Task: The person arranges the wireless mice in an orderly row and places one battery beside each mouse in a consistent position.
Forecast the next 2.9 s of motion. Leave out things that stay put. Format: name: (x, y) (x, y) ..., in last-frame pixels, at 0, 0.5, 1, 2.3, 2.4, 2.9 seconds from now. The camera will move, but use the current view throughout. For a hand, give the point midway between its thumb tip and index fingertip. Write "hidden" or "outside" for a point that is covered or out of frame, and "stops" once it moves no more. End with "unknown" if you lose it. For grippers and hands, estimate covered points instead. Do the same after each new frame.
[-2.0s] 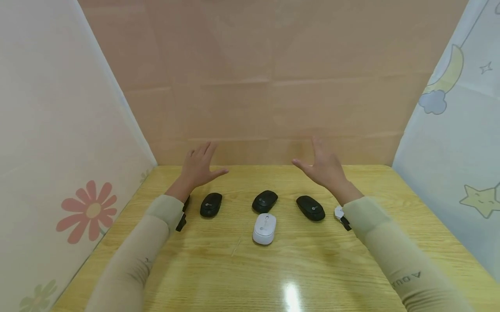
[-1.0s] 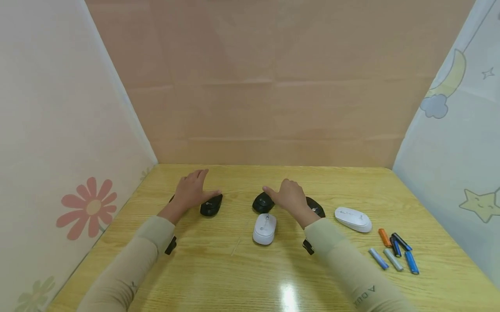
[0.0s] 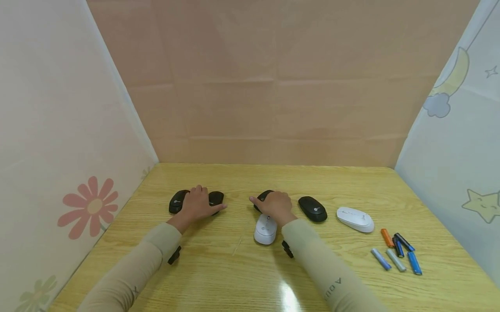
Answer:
black wireless mouse: (214, 201) (214, 201) (214, 202) (219, 187) (219, 185) (221, 176)
black wireless mouse: (264, 198) (264, 198) (264, 194) (270, 185) (271, 183) (274, 178)
left hand: (217, 203) (217, 204) (217, 205) (220, 192) (220, 190) (221, 181)
right hand: (264, 208) (262, 209) (264, 205) (274, 189) (276, 188) (280, 182)

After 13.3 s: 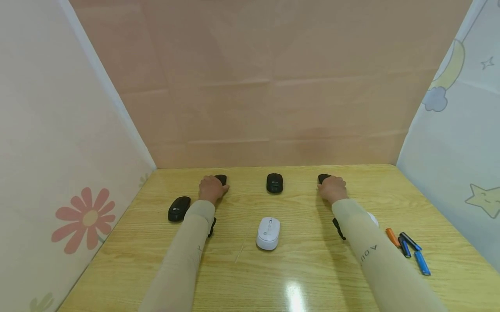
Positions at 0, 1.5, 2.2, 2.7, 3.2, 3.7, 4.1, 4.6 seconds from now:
left hand: (222, 187) (222, 186) (220, 182) (216, 181) (202, 188) (189, 202) (184, 209) (182, 211)

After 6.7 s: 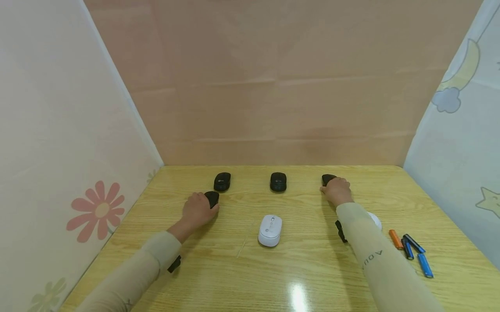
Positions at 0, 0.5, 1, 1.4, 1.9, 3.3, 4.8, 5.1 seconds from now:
left hand: (211, 205) (218, 209) stops
right hand: (336, 186) (335, 188) (334, 188) (334, 188) (334, 187) (336, 182) (284, 237) (278, 239)

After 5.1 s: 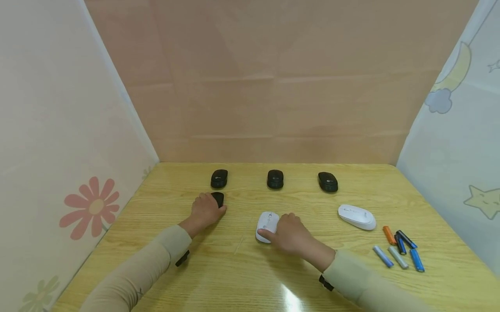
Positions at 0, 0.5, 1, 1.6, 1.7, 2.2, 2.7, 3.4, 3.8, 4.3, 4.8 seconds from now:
small white wireless mouse: (267, 226) (267, 226) (267, 223) (268, 224) (268, 224) (271, 217) (277, 206) stops
right hand: (276, 236) (270, 238) (269, 239) (271, 242) (271, 242) (279, 228) (282, 218) (279, 216) stops

